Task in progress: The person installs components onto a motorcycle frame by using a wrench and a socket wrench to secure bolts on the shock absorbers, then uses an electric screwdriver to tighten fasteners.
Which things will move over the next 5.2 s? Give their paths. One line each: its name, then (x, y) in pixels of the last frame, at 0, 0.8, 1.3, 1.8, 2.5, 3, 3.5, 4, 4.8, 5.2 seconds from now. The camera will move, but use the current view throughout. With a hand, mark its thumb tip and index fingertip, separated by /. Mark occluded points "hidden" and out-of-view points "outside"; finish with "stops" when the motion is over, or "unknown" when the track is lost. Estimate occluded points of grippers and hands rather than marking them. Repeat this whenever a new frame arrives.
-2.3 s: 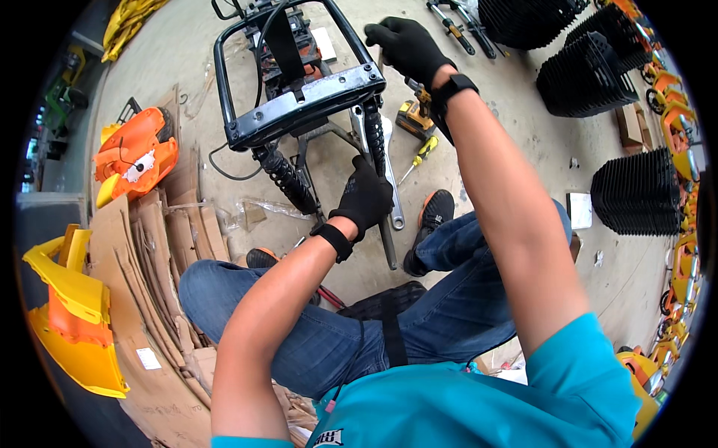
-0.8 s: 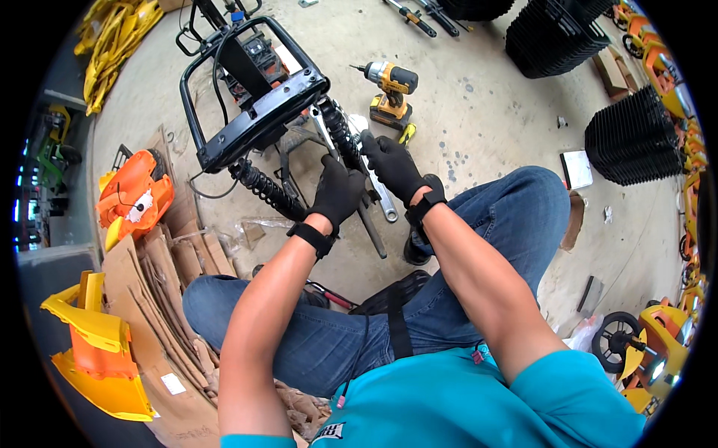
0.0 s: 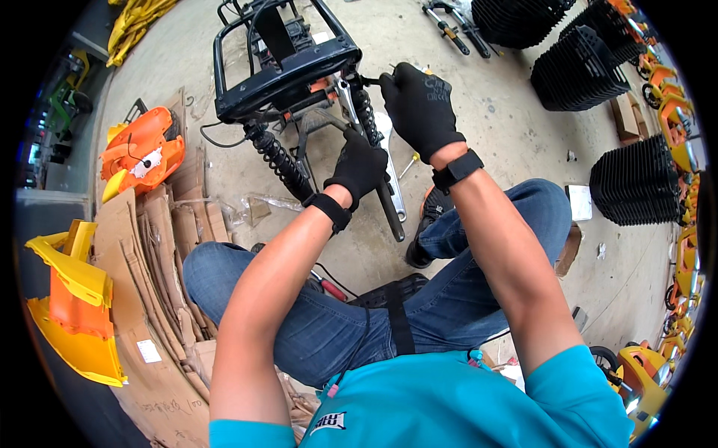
small silver open-end wrench: (381, 83) (396, 128) (396, 127) (398, 142) (389, 134) (382, 123) (388, 124) (387, 94) (384, 64) (394, 73)
left hand: (380, 152)/(361, 144) (381, 166)/(363, 159) (377, 166)/(367, 153) (379, 162)/(373, 159) (372, 151)/(371, 159) (374, 152)/(369, 160) (387, 160)/(370, 152) (384, 159)/(365, 141) (387, 161)/(368, 144) (384, 158)/(371, 151)
right hand: (383, 82)/(397, 90) (401, 146)/(403, 137) (400, 152)/(402, 147) (393, 151)/(395, 145) (386, 146)/(389, 141) (382, 137)/(385, 133) (391, 134)/(393, 143) (393, 103)/(386, 94) (382, 52)/(391, 56) (403, 59)/(399, 57)

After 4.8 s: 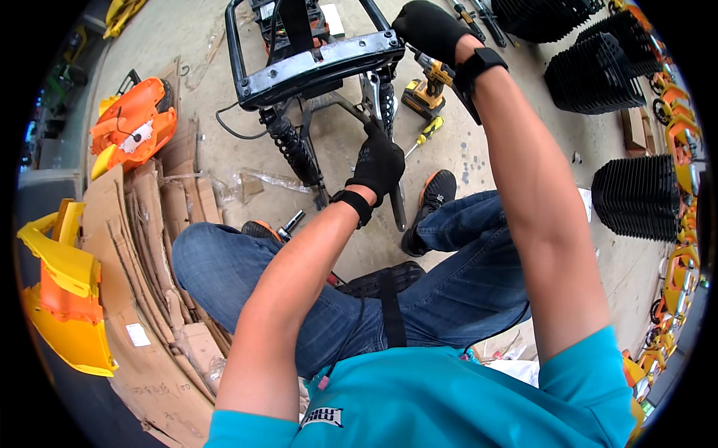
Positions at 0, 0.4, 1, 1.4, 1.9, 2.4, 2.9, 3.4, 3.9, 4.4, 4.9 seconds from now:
long wrench with dark extension handle: (386, 157) (383, 157) (374, 152) (370, 149) (355, 153) (365, 157) (359, 185) (365, 233) (368, 243) stops
small silver open-end wrench: (398, 43) (408, 52) (423, 65) (434, 92) (434, 84) (405, 84) (407, 104) (382, 196) hidden hidden hidden
left hand: (392, 146)/(373, 125) (389, 142)/(375, 133) (379, 133)/(373, 130) (372, 122)/(369, 124) (365, 123)/(365, 126) (373, 133)/(371, 132) (364, 160)/(362, 161) (369, 210)/(348, 203) (374, 185)/(376, 191) (390, 113)/(402, 115) (319, 138)/(322, 141)
right hand: (397, 29)/(407, 34) (420, 39)/(415, 37) (430, 45)/(437, 57) (438, 78)/(439, 84) (436, 81)/(437, 84) (423, 99)/(418, 91) (410, 122)/(404, 123) (381, 215)/(381, 210) (384, 178)/(380, 184) (442, 67)/(393, 74) (349, 189)/(330, 163)

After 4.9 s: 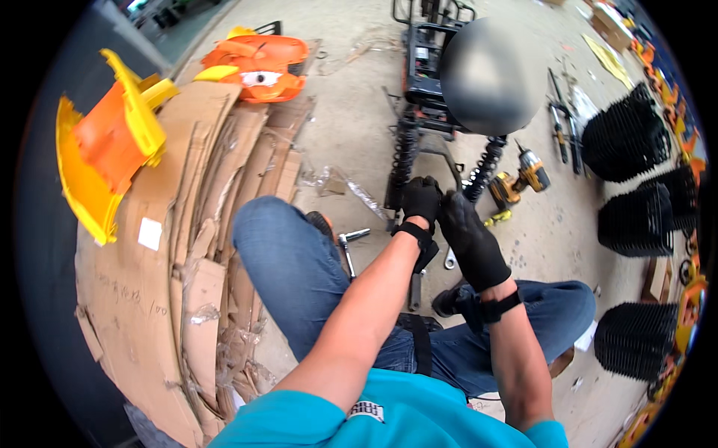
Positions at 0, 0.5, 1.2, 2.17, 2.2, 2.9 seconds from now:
left hand: (429, 178)/(428, 182) (435, 188)/(430, 188) (430, 181)/(429, 188) (483, 167)/(512, 175) (484, 177)/(509, 180) (430, 201)/(432, 191)
right hand: (449, 225)/(449, 198) (470, 237)/(470, 225) (478, 203)/(476, 198) (523, 153)/(516, 158) (523, 154)/(517, 158) (505, 194)/(505, 196)

